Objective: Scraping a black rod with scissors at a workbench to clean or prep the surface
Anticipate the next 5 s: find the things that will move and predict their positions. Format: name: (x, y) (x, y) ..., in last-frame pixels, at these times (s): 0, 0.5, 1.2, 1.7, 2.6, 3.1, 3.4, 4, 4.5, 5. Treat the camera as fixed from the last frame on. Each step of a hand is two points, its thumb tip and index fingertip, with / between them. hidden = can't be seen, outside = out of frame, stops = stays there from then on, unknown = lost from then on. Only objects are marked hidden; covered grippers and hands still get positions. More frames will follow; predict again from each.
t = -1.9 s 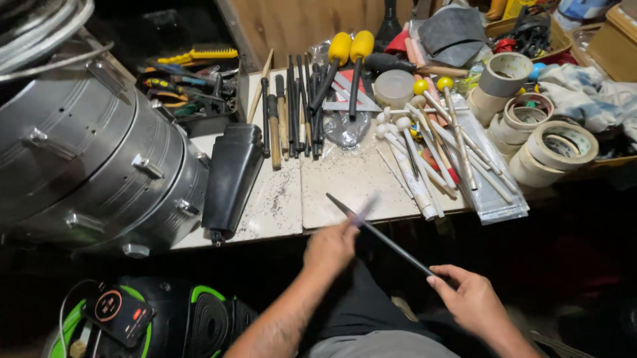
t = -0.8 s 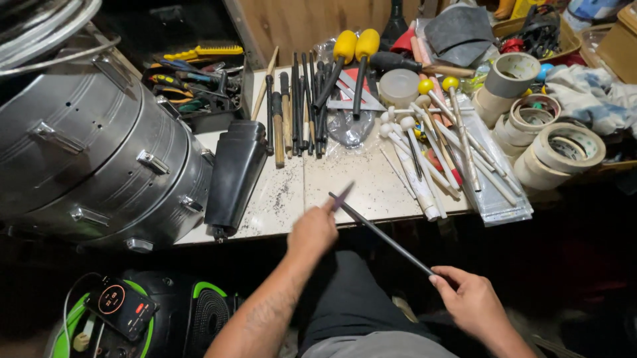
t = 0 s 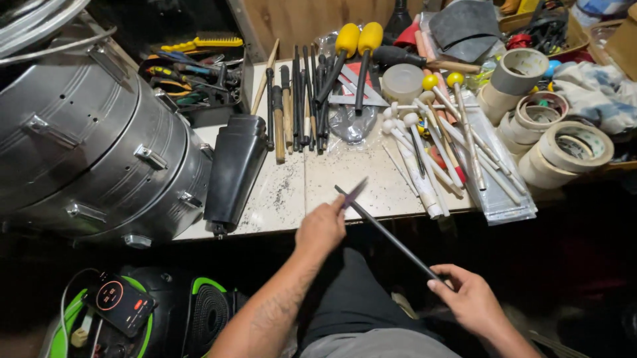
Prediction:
purple scissors: (348, 200) (380, 223) (378, 233) (364, 218) (354, 210) (347, 201) (353, 208) (357, 199) stops
left hand: (344, 212)/(344, 196) (371, 239)/(374, 220) (372, 248)/(372, 227) (359, 233)/(362, 236) (349, 223)/(350, 207) (343, 208)/(333, 213) (349, 214)/(341, 219) (354, 206)/(344, 211) stops
right hand: (431, 283)/(428, 274) (435, 278)/(428, 280) (434, 269)/(423, 282) (436, 273)/(425, 289) (435, 292)/(427, 288) (438, 298)/(430, 274) (439, 299)/(426, 271) (435, 290)/(425, 268) (433, 286)/(423, 266) (438, 290)/(429, 266)

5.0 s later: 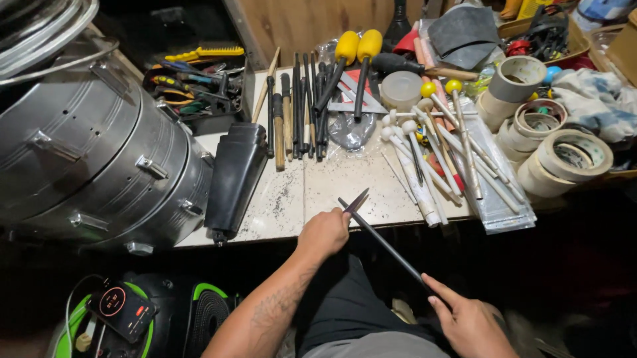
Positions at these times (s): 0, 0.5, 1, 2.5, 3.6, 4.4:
purple scissors: (352, 207) (361, 217) (348, 208) (347, 211) (349, 211) (353, 217)
left hand: (349, 214)/(339, 222) (359, 221)/(351, 235) (348, 211)/(342, 226) (344, 216)/(336, 227) (346, 213)/(341, 230) (350, 221)/(342, 237)
right hand: (435, 299)/(426, 274) (431, 302)/(421, 275) (428, 305)/(416, 274) (431, 294)/(429, 278) (426, 297)/(425, 276) (422, 293)/(422, 277)

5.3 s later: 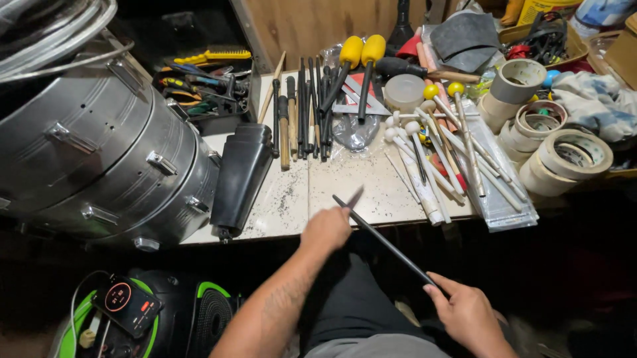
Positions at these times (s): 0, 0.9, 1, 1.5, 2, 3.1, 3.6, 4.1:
black tapered rod: (391, 248) (391, 248) (391, 247) (392, 247) (394, 247) (400, 251) (404, 250) (405, 247)
purple scissors: (349, 205) (357, 214) (360, 215) (368, 221) (355, 213) (355, 221) (358, 230) (366, 234)
left hand: (349, 208)/(345, 227) (347, 234)/(353, 231) (357, 221)/(352, 233) (365, 228)/(355, 240) (354, 217)/(347, 233) (352, 229)/(347, 244) (353, 237)/(351, 250) (362, 241)/(355, 252)
right hand: (430, 288)/(431, 276) (431, 291)/(430, 271) (430, 291)/(430, 270) (432, 291)/(430, 269) (431, 289)/(432, 272) (440, 281)/(428, 297) (445, 280)/(428, 297) (440, 296)/(441, 281)

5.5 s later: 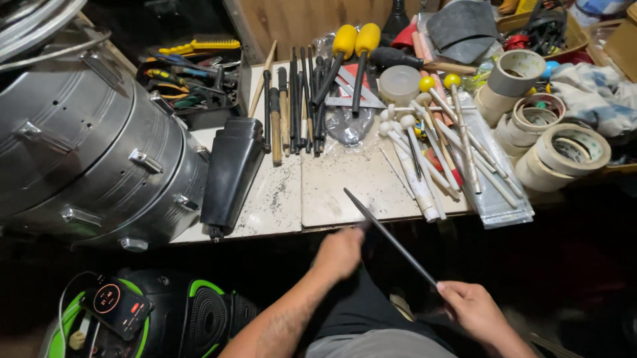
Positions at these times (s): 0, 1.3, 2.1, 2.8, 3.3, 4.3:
black tapered rod: (397, 245) (401, 249) (402, 252) (408, 250) (405, 246) (395, 258)
purple scissors: (362, 226) (370, 222) (383, 238) (350, 219) (365, 232) (347, 212)
left hand: (359, 233)/(357, 245) (364, 232)/(360, 246) (379, 246)/(368, 263) (347, 229)/(341, 243) (359, 241)/(353, 258) (342, 237)/(348, 213)
right hand: (440, 285)/(450, 308) (443, 291)/(438, 300) (442, 292)/(442, 280) (456, 296)/(451, 279) (455, 297)/(447, 275) (443, 303)/(440, 286)

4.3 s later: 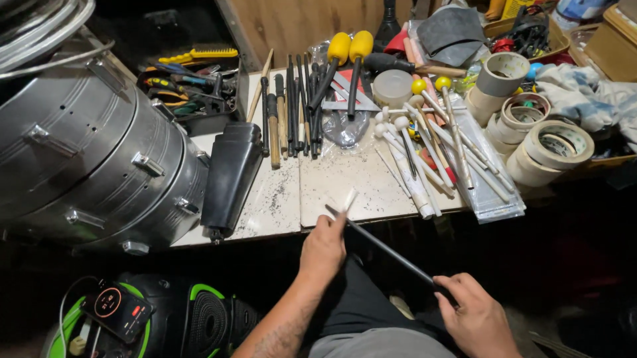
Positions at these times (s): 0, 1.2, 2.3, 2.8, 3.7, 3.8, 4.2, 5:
black tapered rod: (391, 254) (387, 247) (392, 248) (397, 233) (431, 226) (433, 227) (423, 230) (394, 238)
purple scissors: (343, 211) (273, 278) (285, 304) (293, 246) (385, 234) (375, 222) (282, 231) (284, 229)
left hand: (339, 235)/(344, 211) (268, 294)/(268, 297) (280, 330)/(281, 318) (295, 258)/(291, 243) (384, 251)/(386, 240) (370, 242)/(376, 234) (283, 254)/(285, 246) (283, 251)/(278, 235)
right hand: (439, 296)/(435, 279) (430, 287)/(429, 272) (431, 288)/(431, 273) (439, 288)/(440, 274) (464, 285)/(468, 266) (468, 288)/(470, 270) (458, 283)/(460, 267) (434, 284)/(434, 266)

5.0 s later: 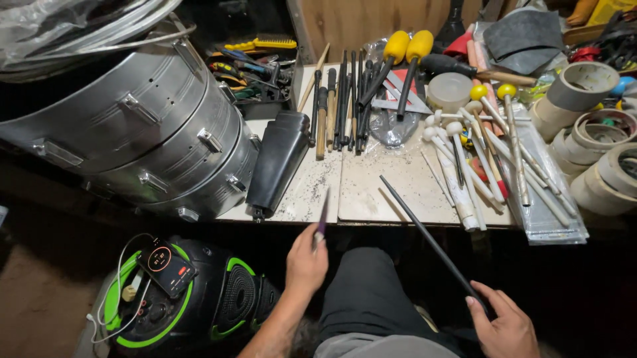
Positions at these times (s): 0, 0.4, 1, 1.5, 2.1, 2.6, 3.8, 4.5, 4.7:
black tapered rod: (434, 245) (452, 253) (434, 248) (445, 250) (433, 246) (433, 251) (430, 250) (429, 249) (438, 252)
purple scissors: (322, 219) (314, 206) (273, 246) (344, 183) (286, 224) (284, 256) (273, 247) (293, 215) (291, 230)
left hand: (320, 240)/(316, 224) (319, 226)/(322, 218) (283, 272)/(281, 259) (344, 204)/(346, 194) (293, 242)/(292, 234) (288, 277)/(276, 269) (284, 265)/(278, 263) (295, 238)/(290, 227) (292, 254)/(288, 244)
right hand: (472, 299)/(474, 281) (486, 306)/(490, 287) (471, 299)/(474, 280) (480, 301)/(484, 284) (471, 295)/(473, 278) (471, 299)/(472, 282) (467, 299)/(469, 282) (466, 299)/(468, 282) (474, 301)/(477, 284)

